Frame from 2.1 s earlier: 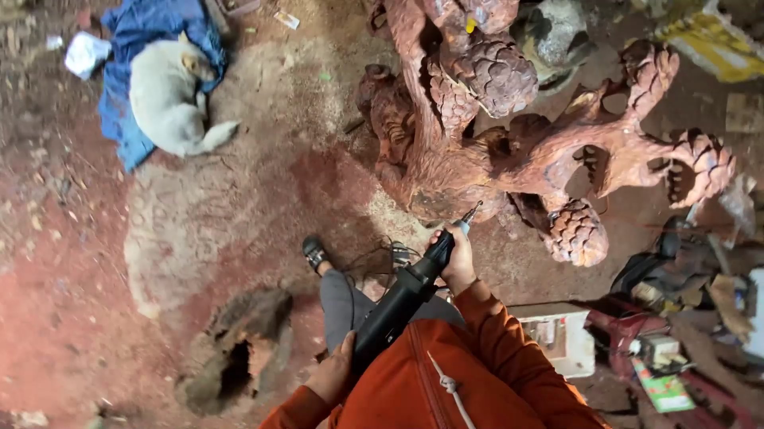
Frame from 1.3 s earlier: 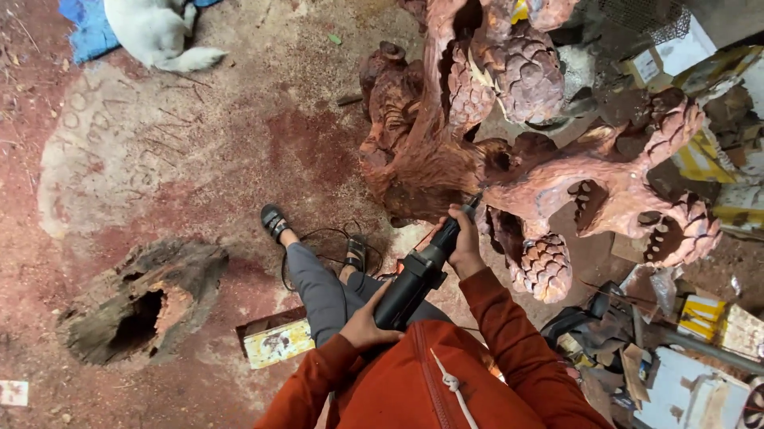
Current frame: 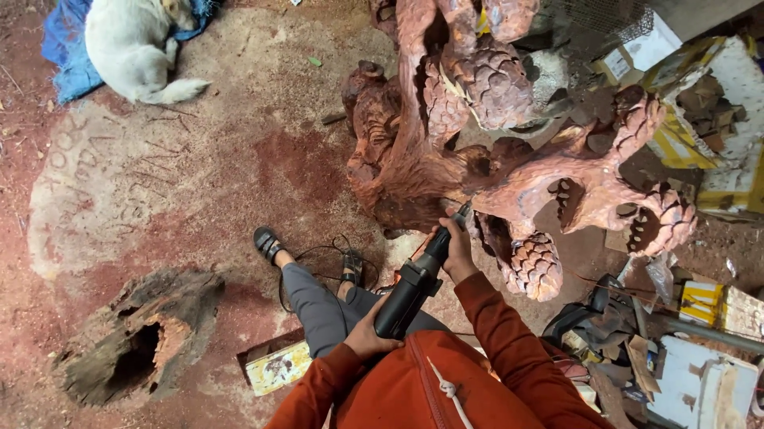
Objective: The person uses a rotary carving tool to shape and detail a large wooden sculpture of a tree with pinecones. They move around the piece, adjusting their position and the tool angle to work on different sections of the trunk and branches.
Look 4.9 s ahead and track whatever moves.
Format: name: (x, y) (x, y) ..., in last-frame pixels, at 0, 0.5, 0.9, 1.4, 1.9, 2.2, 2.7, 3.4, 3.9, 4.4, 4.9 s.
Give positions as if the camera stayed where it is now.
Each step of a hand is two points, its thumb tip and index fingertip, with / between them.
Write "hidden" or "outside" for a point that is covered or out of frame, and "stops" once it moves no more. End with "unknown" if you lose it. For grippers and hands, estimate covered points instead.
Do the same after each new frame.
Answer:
black rotary carving tool: (418, 279) (423, 277) (425, 276) (427, 275) (426, 277) (427, 280) (431, 282) (432, 281) (435, 278) (436, 271) (438, 260)
left hand: (399, 347)/(392, 292) (404, 345)/(396, 292) (406, 343)/(399, 291) (407, 340)/(399, 290) (406, 341)/(400, 291) (408, 344)/(400, 294) (410, 345)/(405, 296) (411, 344)/(406, 295) (413, 342)/(408, 292) (416, 334)/(412, 285) (406, 322)/(407, 270)
right hand: (443, 220)/(447, 209) (446, 217)/(444, 218) (449, 217)/(452, 210) (453, 215)/(458, 207) (450, 218)/(452, 210) (453, 222)/(457, 211) (456, 226)/(459, 214) (457, 224)/(461, 213) (460, 222)/(465, 209) (465, 215)/(468, 207) (473, 204)/(474, 204)

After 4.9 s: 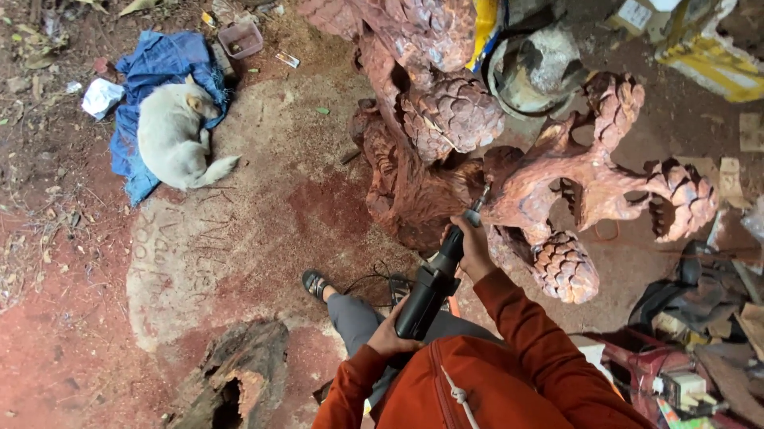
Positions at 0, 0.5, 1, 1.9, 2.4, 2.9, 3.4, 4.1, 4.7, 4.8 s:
black rotary carving tool: (436, 280) (419, 270) (402, 249) (442, 236) (453, 252) (450, 261) (452, 258) (443, 251) stops
left hand: (420, 347)/(412, 294) (386, 327)/(391, 280) (346, 285)/(359, 249) (421, 273)/(430, 241) (445, 304)/(451, 253) (433, 316)/(444, 263) (438, 313)/(442, 260) (426, 303)/(440, 246) (414, 297)/(430, 240) (410, 295)/(430, 236)
right hand: (454, 218)/(458, 216) (456, 220)/(460, 220) (469, 218)/(464, 215) (513, 193)/(507, 188) (517, 190)/(509, 189) (510, 192)/(501, 192) stops

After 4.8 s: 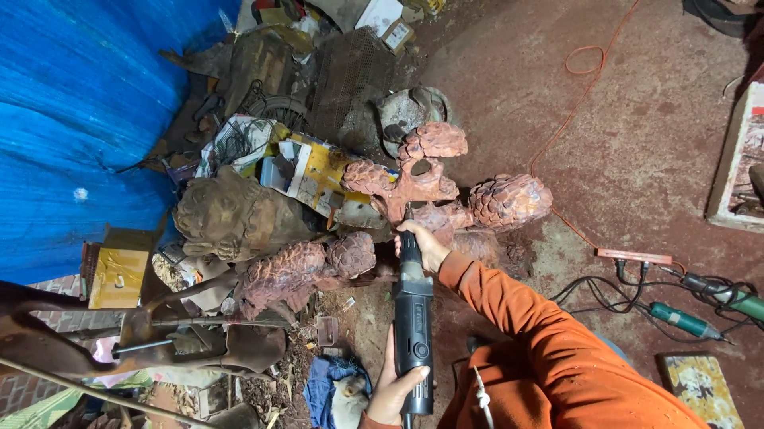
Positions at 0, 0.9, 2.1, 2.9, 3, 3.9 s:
black rotary carving tool: (413, 313) (412, 311) (418, 306) (424, 301) (423, 298) (418, 305)
left hand: (424, 374)/(394, 323) (419, 380)/(391, 323) (437, 381)/(403, 333) (453, 370)/(410, 326) (452, 365)/(406, 323) (449, 369)/(403, 326)

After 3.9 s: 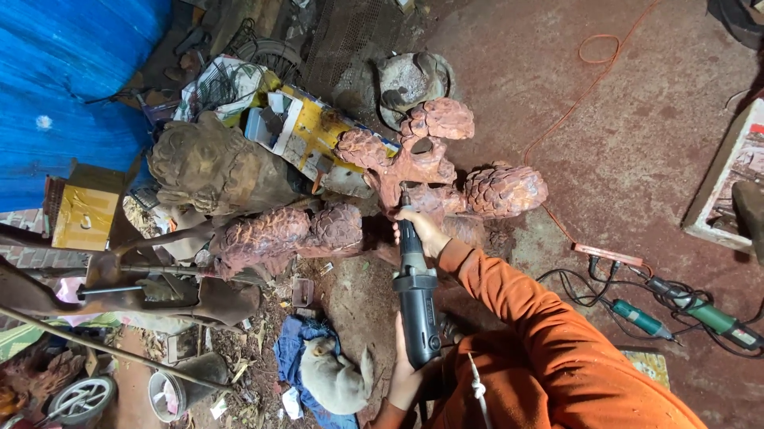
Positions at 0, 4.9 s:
black rotary carving tool: (415, 290) (429, 348)
left hand: (442, 357)/(398, 309) (366, 380)/(379, 361)
right hand: (399, 216)/(398, 218) (474, 304)/(469, 306)

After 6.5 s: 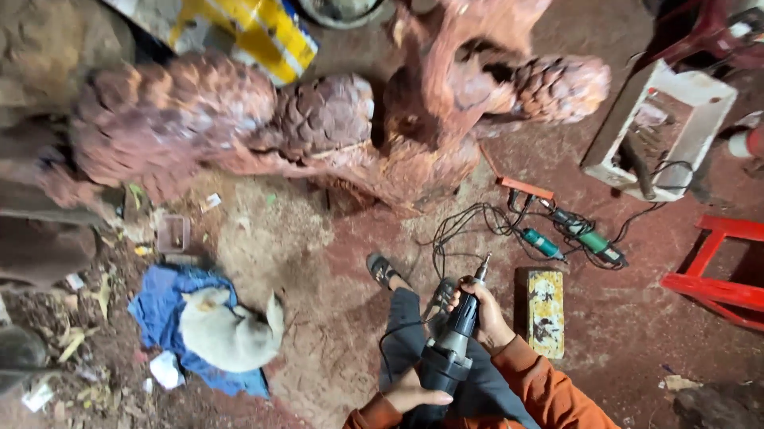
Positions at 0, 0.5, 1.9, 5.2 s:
black rotary carving tool: (446, 355) (441, 360) (408, 348) hidden
red plastic stool: (720, 274) (720, 274) (720, 274) (533, 345)
left hand: (445, 395)/(451, 360) (439, 405)/(445, 385) (407, 385)/(413, 378) unknown
right hand: (466, 285)/(461, 284) (447, 304)/(443, 304) (526, 341)/(528, 332) (522, 356)/(532, 347)

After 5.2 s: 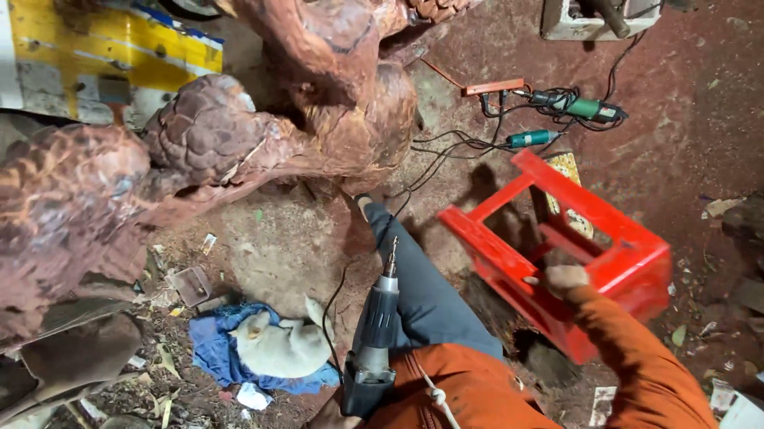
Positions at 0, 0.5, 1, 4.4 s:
black rotary carving tool: hidden hidden (364, 372) (442, 255)
red plastic stool: (559, 254) (517, 252) (484, 249) (470, 237)
right hand: (542, 275)/(550, 261) (478, 262)/(476, 247) (477, 295)/(486, 284) (465, 216)/(447, 184)

